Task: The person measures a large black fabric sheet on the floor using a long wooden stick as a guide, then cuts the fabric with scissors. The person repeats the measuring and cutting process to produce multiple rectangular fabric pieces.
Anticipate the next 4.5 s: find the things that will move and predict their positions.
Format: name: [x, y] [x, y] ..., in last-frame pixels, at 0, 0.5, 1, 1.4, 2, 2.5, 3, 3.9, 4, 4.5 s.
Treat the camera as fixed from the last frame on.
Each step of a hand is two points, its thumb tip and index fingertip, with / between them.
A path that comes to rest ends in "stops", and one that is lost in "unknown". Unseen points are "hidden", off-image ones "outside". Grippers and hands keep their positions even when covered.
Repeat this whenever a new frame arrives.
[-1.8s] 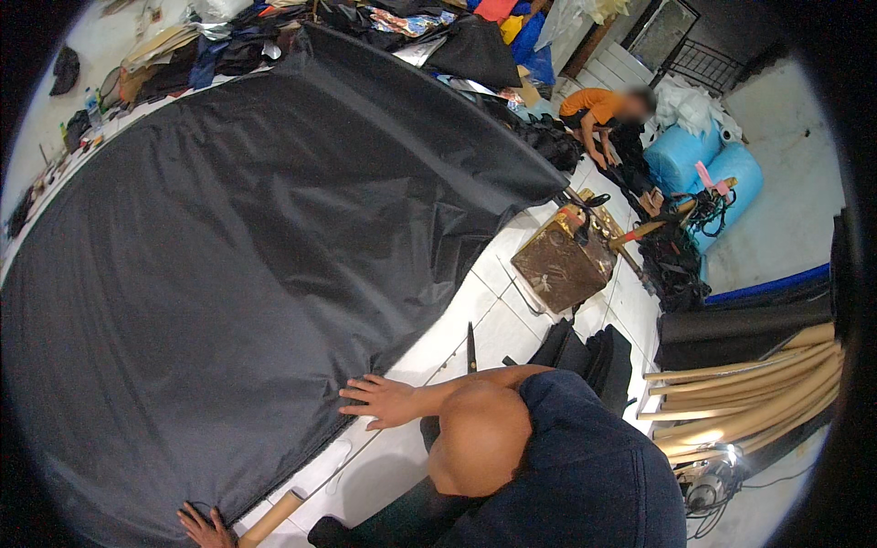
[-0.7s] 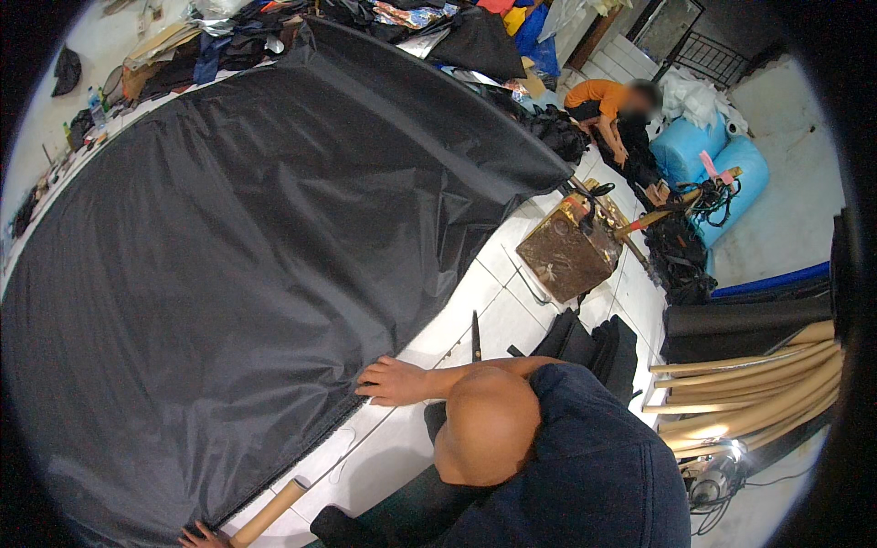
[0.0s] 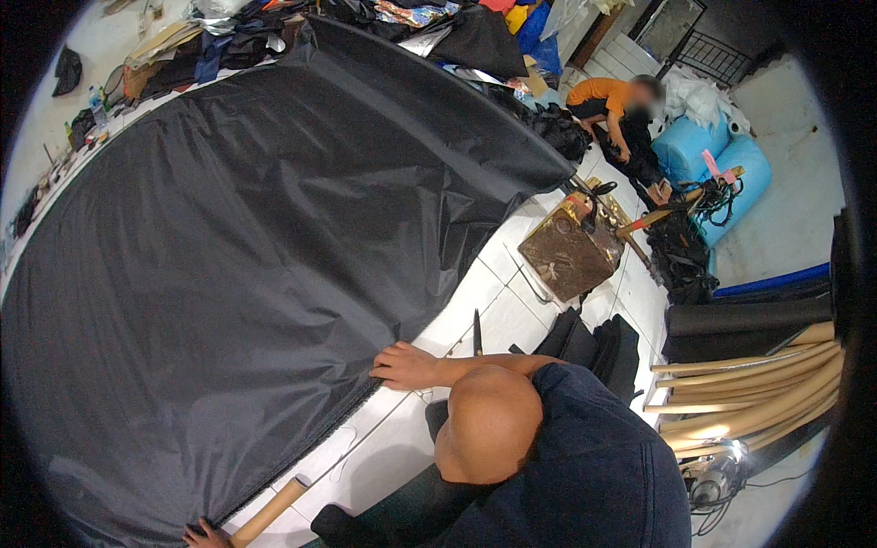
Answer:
long tan cardboard tube: [241, 540] [241, 540] [241, 540] [241, 540] [241, 540] [241, 540] [241, 540] outside outside hidden
large black fabric sheet: [222, 267] [216, 266] [224, 261] [236, 280] [242, 324] [233, 322] [231, 306] [159, 341] [148, 334] [148, 334]
left hand: [209, 521]/[188, 514] [207, 523]/[185, 516] [207, 525]/[188, 520] [238, 507]/[223, 494] [256, 503]/[244, 486] [270, 489]/[256, 470] [278, 486]/[270, 470] outside outside [159, 498]/[157, 520]
right hand: [386, 386]/[373, 375] [385, 385]/[374, 372] [389, 384]/[383, 367] [380, 400]/[362, 386] [390, 392]/[368, 373] [370, 406]/[343, 383] [376, 400]/[355, 385] [389, 326]/[392, 315] [355, 341]/[355, 328] [240, 494]/[202, 473]

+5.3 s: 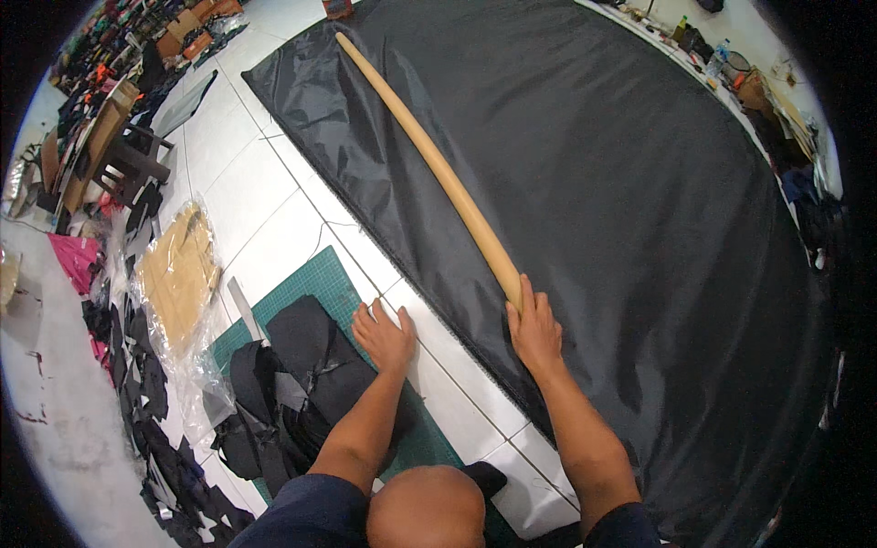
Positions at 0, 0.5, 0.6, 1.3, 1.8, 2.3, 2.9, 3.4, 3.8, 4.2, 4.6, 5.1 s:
long tan cardboard tube: [466, 208] [383, 194] [370, 191] [338, 158] [522, 298] [566, 343] [551, 354] [555, 336] [505, 276] [470, 312] [534, 279] [604, 284]
left hand: [401, 312]/[373, 300] [404, 316]/[376, 304] [405, 316]/[376, 304] [406, 318]/[376, 306] [384, 291]/[365, 282] [392, 289]/[378, 276] [448, 297]/[436, 279] [443, 301]/[433, 278] [451, 316]/[431, 291] [437, 301]/[419, 281] [472, 285]/[441, 255] [504, 323]/[480, 282]
right hand: [511, 309]/[527, 278] [438, 278]/[447, 247] [422, 266]/[433, 236] [372, 208]/[385, 183] [499, 322]/[519, 288] [551, 377]/[574, 349] [540, 391]/[562, 359] [565, 387]/[574, 370] [562, 395]/[579, 367] [548, 418]/[561, 389] [572, 402]/[592, 375] [607, 421]/[630, 401]

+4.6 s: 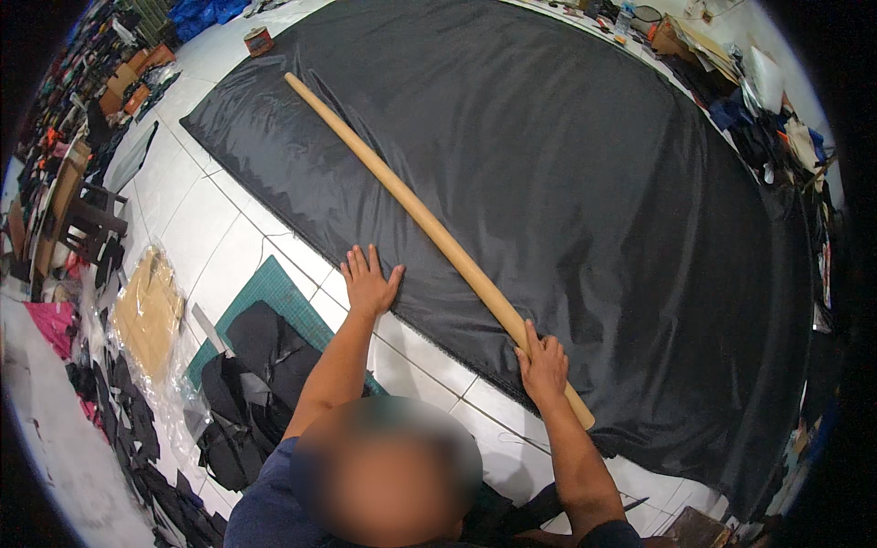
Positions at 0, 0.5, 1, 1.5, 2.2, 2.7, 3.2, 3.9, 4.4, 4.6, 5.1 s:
long tan cardboard tube: [447, 244] [517, 236] [639, 259] [706, 312] [475, 258] [676, 293] [658, 320] [591, 211] [591, 211] [591, 211] [599, 212]
left hand: [398, 266]/[366, 246] [433, 293]/[404, 261] [445, 309]/[422, 274] [446, 308]/[422, 276] [454, 296]/[427, 259] [461, 315]/[441, 274] [469, 345]/[457, 297] [461, 344]/[454, 296] [432, 301]/[404, 267] [420, 302]/[389, 271] [404, 306]/[380, 281]
right hand: [519, 354]/[531, 324] [563, 367]/[581, 341] [624, 382]/[646, 369] [664, 388]/[682, 385] [501, 336]/[511, 311] [619, 407]/[641, 394] [630, 355]/[649, 350] [623, 433]/[643, 438] [594, 373]/[620, 364] [602, 397]/[625, 397] [539, 286]/[573, 286]

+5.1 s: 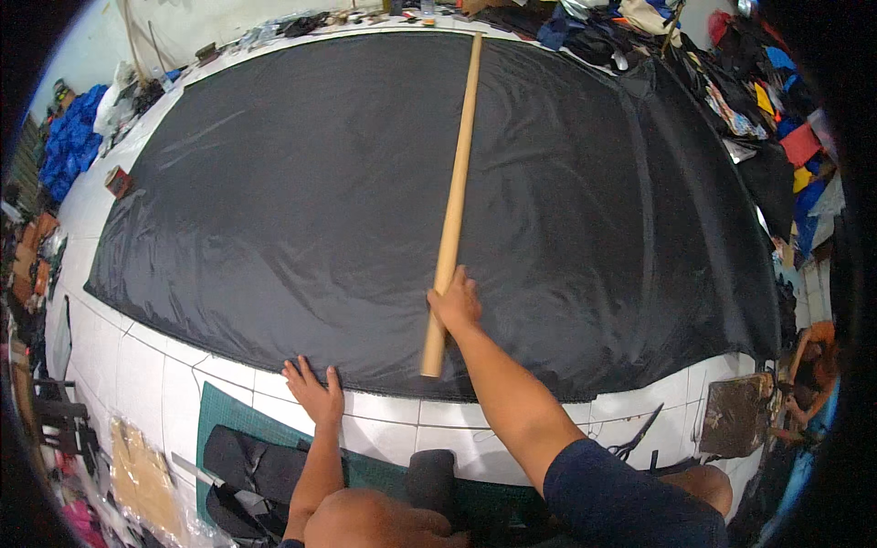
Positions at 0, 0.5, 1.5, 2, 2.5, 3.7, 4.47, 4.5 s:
long tan cardboard tube: [456, 195] [483, 212] [630, 292] [440, 231] [304, 336] [192, 238] [287, 113] [289, 126]
left hand: [328, 372]/[297, 360] [326, 372]/[296, 358] [456, 396]/[449, 360] [394, 376]/[387, 358] [233, 353]/[226, 351] [292, 297]/[265, 299] stops
right hand: [432, 291]/[465, 273] [548, 357]/[566, 338] [614, 366]/[631, 349] [496, 319]/[503, 285] [397, 360]/[379, 332] [230, 242]/[220, 226] [306, 128]/[304, 111] [311, 138]/[307, 121]

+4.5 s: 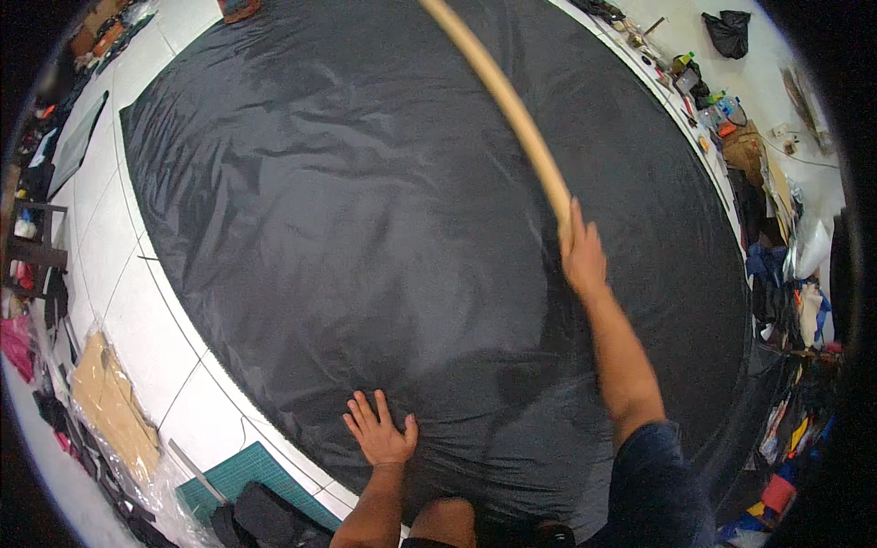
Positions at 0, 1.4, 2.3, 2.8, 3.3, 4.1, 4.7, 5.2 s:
long tan cardboard tube: [537, 151] [615, 457] [479, 403] [465, 446] [675, 444] [621, 483] [562, 425] [375, 470]
left hand: [408, 416]/[376, 391] [386, 375]/[352, 346] [415, 518]/[404, 504] [415, 513]/[402, 500] [421, 522]/[422, 507] [418, 521]/[416, 506] [406, 526]/[403, 523] outside
right hand: [565, 234]/[578, 205] [589, 500]/[609, 497] [510, 501]/[523, 489] [503, 535]/[515, 522] [640, 499]/[648, 494] [587, 528]/[603, 524] [534, 534]/[554, 525] [418, 547]/[420, 538]

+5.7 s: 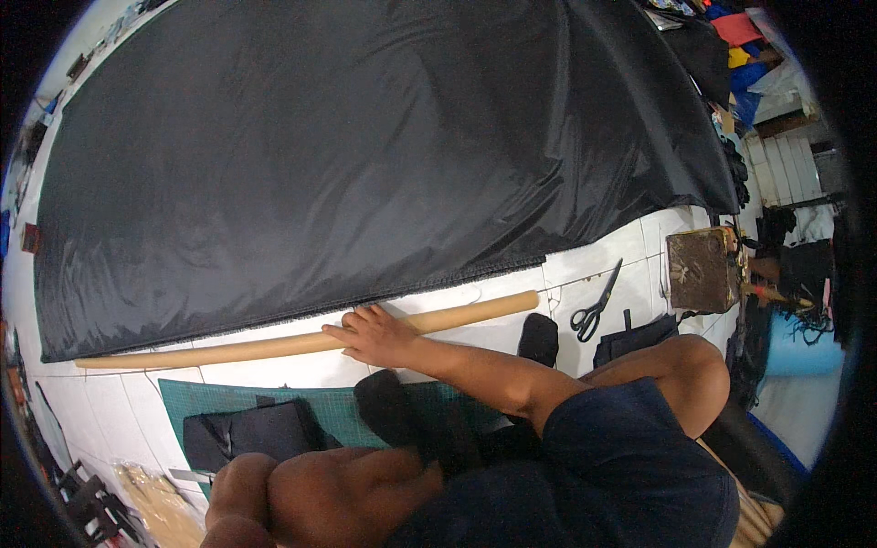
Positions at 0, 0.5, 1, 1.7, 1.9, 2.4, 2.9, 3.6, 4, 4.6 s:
large black fabric sheet: [329, 130] [329, 130] [329, 130] [389, 130] [384, 131] [325, 95] [263, 143] [276, 139] [356, 111] [356, 111]
left hand: outside outside [256, 282]/[232, 265] [268, 303]/[228, 297] [270, 305]/[229, 298] [224, 306]/[209, 325] [227, 302]/[233, 310] [228, 304]/[233, 304] [214, 327]/[209, 326] [476, 290]/[484, 256]
right hand: [348, 354]/[327, 327] [348, 353]/[327, 325] [534, 237]/[521, 224] [553, 261]/[554, 257] [552, 267]/[554, 260] [506, 284]/[511, 246] [533, 274]/[532, 252] [532, 275]/[530, 255] [554, 281]/[560, 269] [573, 327]/[586, 328]

